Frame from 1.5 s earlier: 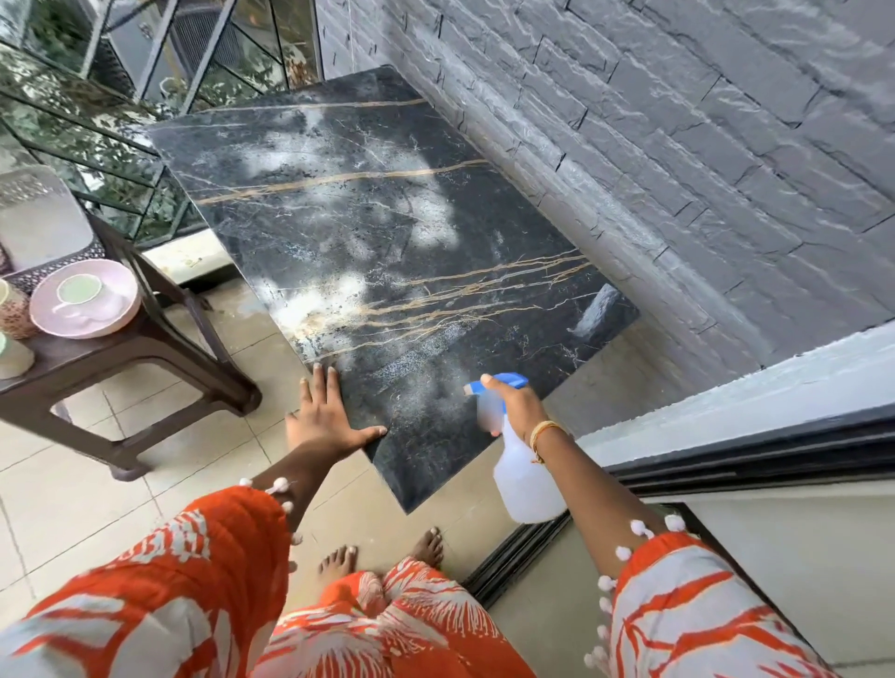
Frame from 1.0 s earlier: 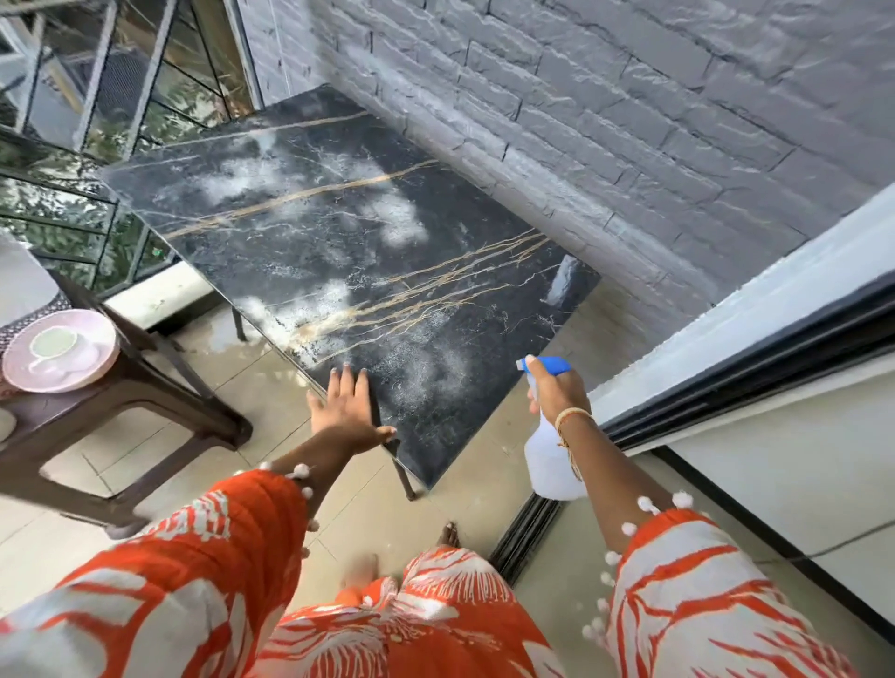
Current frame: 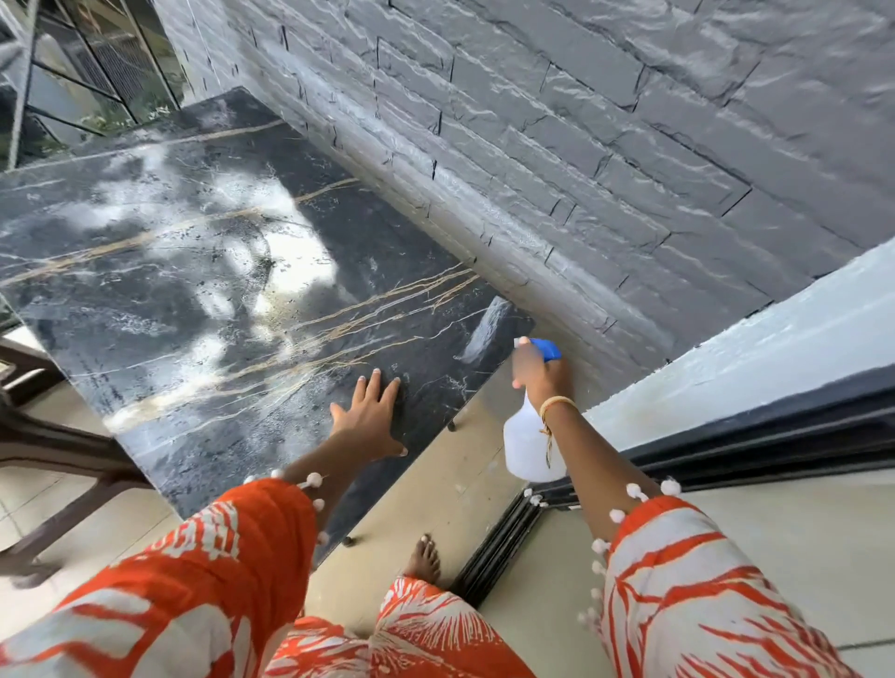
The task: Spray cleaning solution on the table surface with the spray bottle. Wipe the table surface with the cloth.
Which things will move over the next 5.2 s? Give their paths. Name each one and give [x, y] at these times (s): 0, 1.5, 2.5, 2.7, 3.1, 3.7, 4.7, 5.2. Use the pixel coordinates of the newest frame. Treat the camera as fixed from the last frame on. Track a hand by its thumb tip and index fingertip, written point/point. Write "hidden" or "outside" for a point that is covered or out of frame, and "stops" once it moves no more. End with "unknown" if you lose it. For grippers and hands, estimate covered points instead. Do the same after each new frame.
white spray bottle with blue trigger head: [531, 424] [493, 364] [382, 381] [300, 411] [102, 398] outside outside outside
left hand: [407, 454]/[394, 377] [408, 458]/[395, 368] [262, 432]/[257, 384] [187, 442]/[185, 397] [8, 460]/outside outside outside outside
right hand: [527, 342]/[513, 360] [478, 278]/[469, 307] [354, 298]/[342, 321] [246, 326]/[238, 346] outside/[1, 344] outside outside outside

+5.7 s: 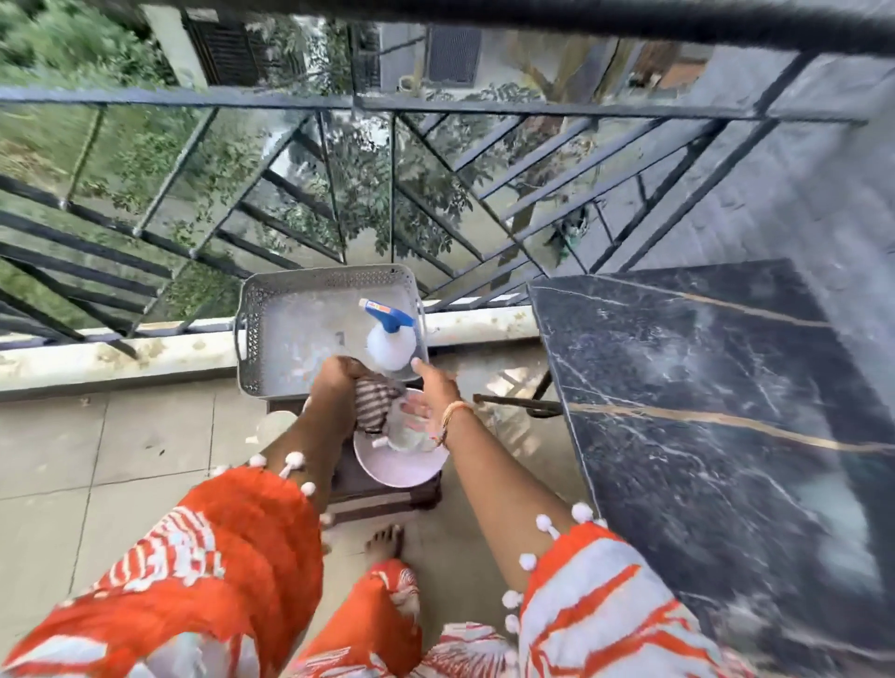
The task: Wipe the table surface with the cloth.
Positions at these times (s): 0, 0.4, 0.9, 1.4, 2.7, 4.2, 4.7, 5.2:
brown checkered cloth: [372, 401] [509, 536] [701, 513] [702, 421] [597, 323] [592, 359] [732, 329] [718, 299]
left hand: [370, 387]/[388, 394] [532, 503]/[542, 524] [705, 486]/[692, 489] [685, 402]/[685, 381] [540, 307]/[542, 271] [527, 290]/[533, 289] [613, 305]/[605, 277] [661, 299]/[652, 268]
right hand: [413, 366]/[410, 381] [521, 474]/[518, 480] [734, 495]/[744, 487] [751, 398]/[755, 385] [563, 326]/[562, 297] [576, 377]/[557, 351] [705, 311]/[726, 301] [692, 293]/[699, 273]

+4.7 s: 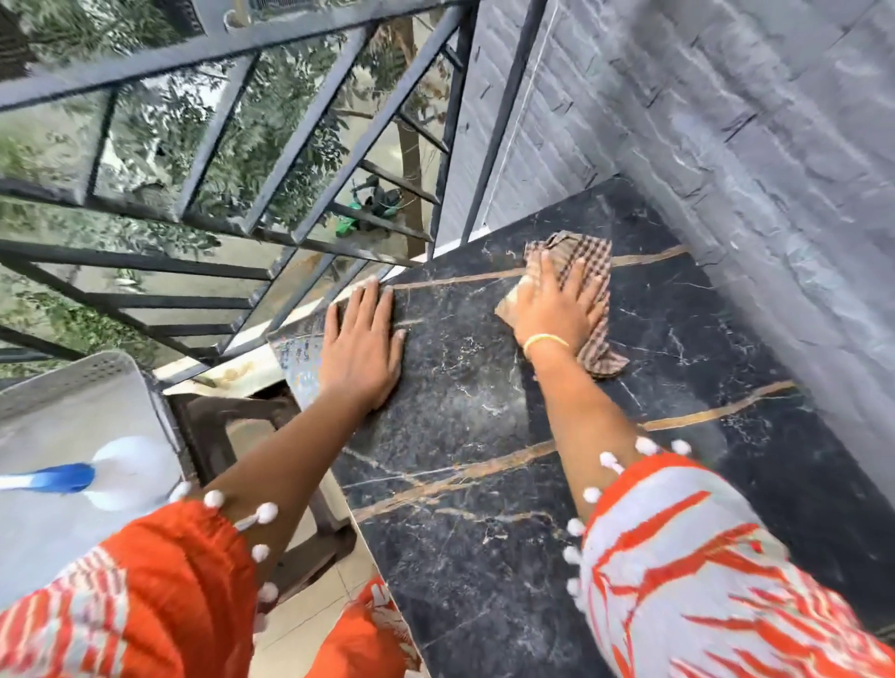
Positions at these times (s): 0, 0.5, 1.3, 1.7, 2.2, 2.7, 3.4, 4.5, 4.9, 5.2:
brown checkered cloth: [566, 298] [543, 262] [604, 245] [582, 265] [630, 223] [611, 274] [595, 350] [689, 347] [456, 397] [517, 342]
left hand: [398, 327]/[382, 287] [458, 299]/[440, 254] [500, 295]/[497, 251] [505, 298]/[509, 259] [506, 300]/[516, 262] [510, 299]/[518, 261] [506, 301]/[516, 261] [450, 348]/[453, 313] [323, 396]/[317, 363] [320, 400]/[278, 360]
right hand: [526, 288]/[551, 261] [506, 267]/[511, 233] [572, 249]/[580, 219] [541, 289]/[538, 251] [582, 228]/[598, 199] [587, 290]/[600, 252] [568, 368]/[567, 331] [653, 349]/[665, 319] [420, 436]/[408, 395] [499, 364]/[496, 332]

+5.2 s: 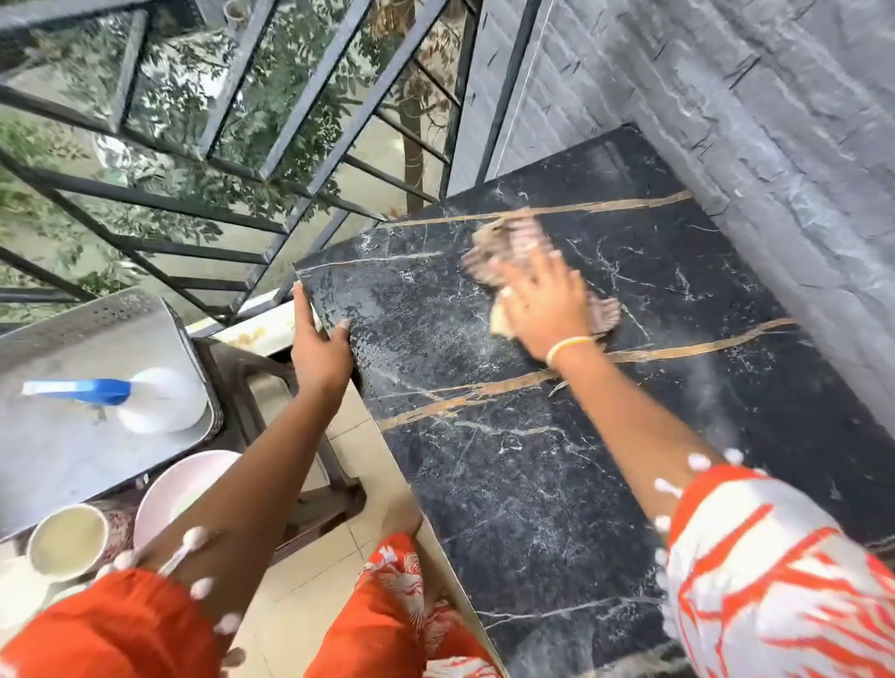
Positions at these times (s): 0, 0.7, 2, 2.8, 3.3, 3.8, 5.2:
brown checkered cloth: [529, 277] [390, 298] [553, 322] [535, 349] [669, 254] [637, 219] [558, 396]
left hand: [341, 328]/[301, 290] [336, 326]/[335, 304] [332, 354]/[311, 325] [461, 306]/[461, 275] [505, 284]/[495, 251] stops
right hand: [511, 297]/[507, 269] [373, 322]/[356, 288] [535, 343]/[526, 313] [529, 378]/[510, 345] [625, 266]/[628, 242] [621, 227]/[618, 198] [534, 439]/[519, 391]

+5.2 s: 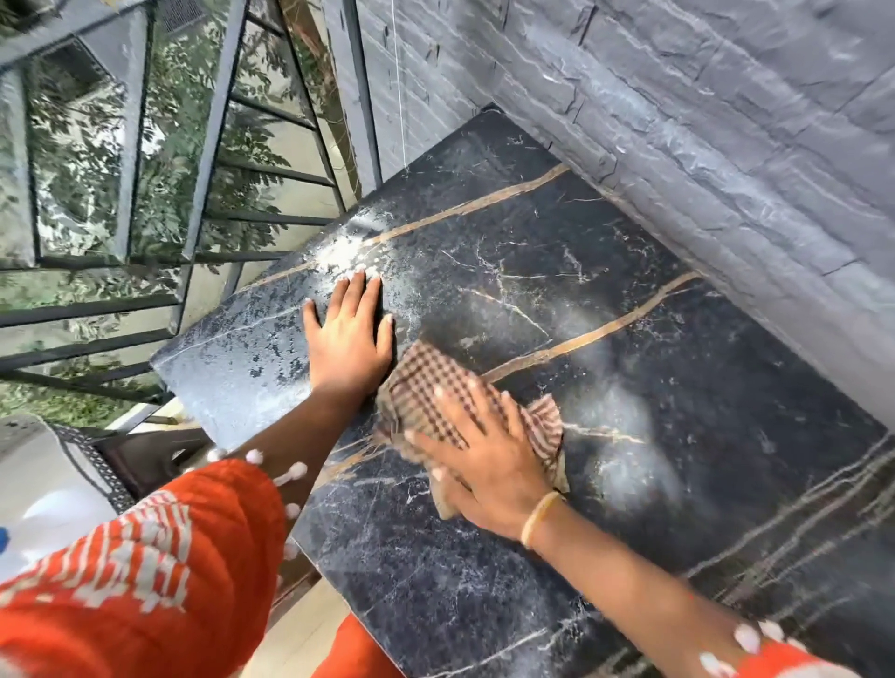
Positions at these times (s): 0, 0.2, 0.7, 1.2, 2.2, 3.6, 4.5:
brown checkered cloth: [459, 422] [525, 355] [545, 354] [521, 419] [651, 354] [691, 353] outside
left hand: [385, 316]/[369, 279] [387, 319]/[374, 283] [311, 440]/[310, 402] [291, 482]/[291, 435] [486, 446]/[472, 394] [483, 433]/[487, 389] [505, 513]/[517, 481]
right hand: [443, 474]/[415, 429] [520, 384]/[499, 345] [498, 389]/[500, 343] [510, 443]/[495, 396] [633, 390]/[630, 346] [671, 381]/[668, 337] outside

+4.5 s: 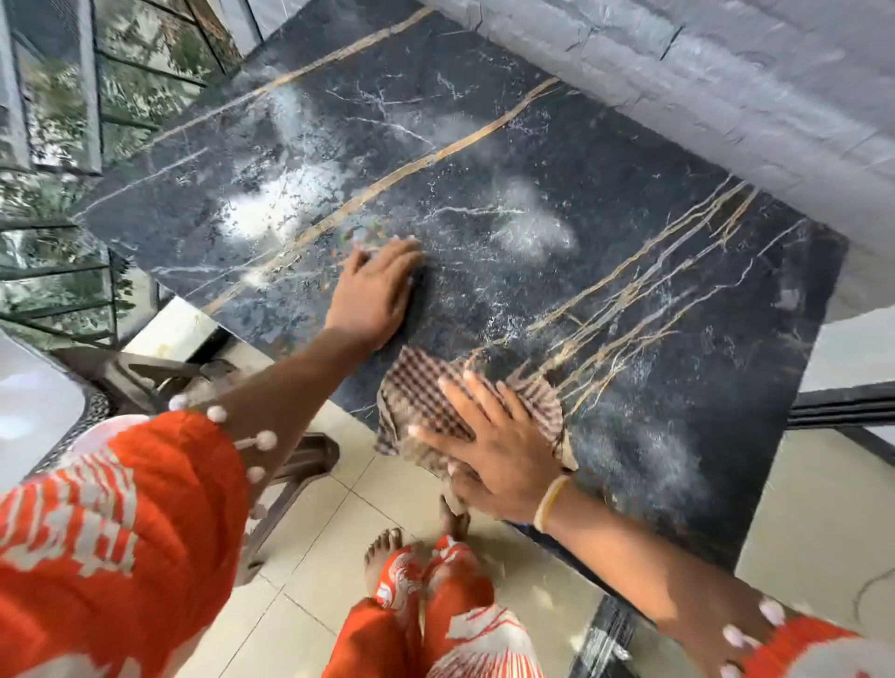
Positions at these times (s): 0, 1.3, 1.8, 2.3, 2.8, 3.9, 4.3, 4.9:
brown checkered cloth: [461, 419] [627, 274] [561, 477] [685, 273] [740, 200] [805, 268] [808, 262] [800, 285]
left hand: [410, 277]/[419, 256] [532, 261]/[526, 234] [533, 327]/[545, 292] [610, 245]/[620, 220] [622, 243]/[627, 213] [619, 244]/[627, 214] [638, 309]/[653, 274] [632, 308]/[644, 275]
right hand: [457, 468]/[422, 423] [593, 296]/[601, 254] [556, 532]/[524, 478] [676, 303]/[662, 261] [705, 210]/[711, 177] [763, 263]/[796, 245] [767, 256]/[800, 242] [762, 273]/[797, 259]

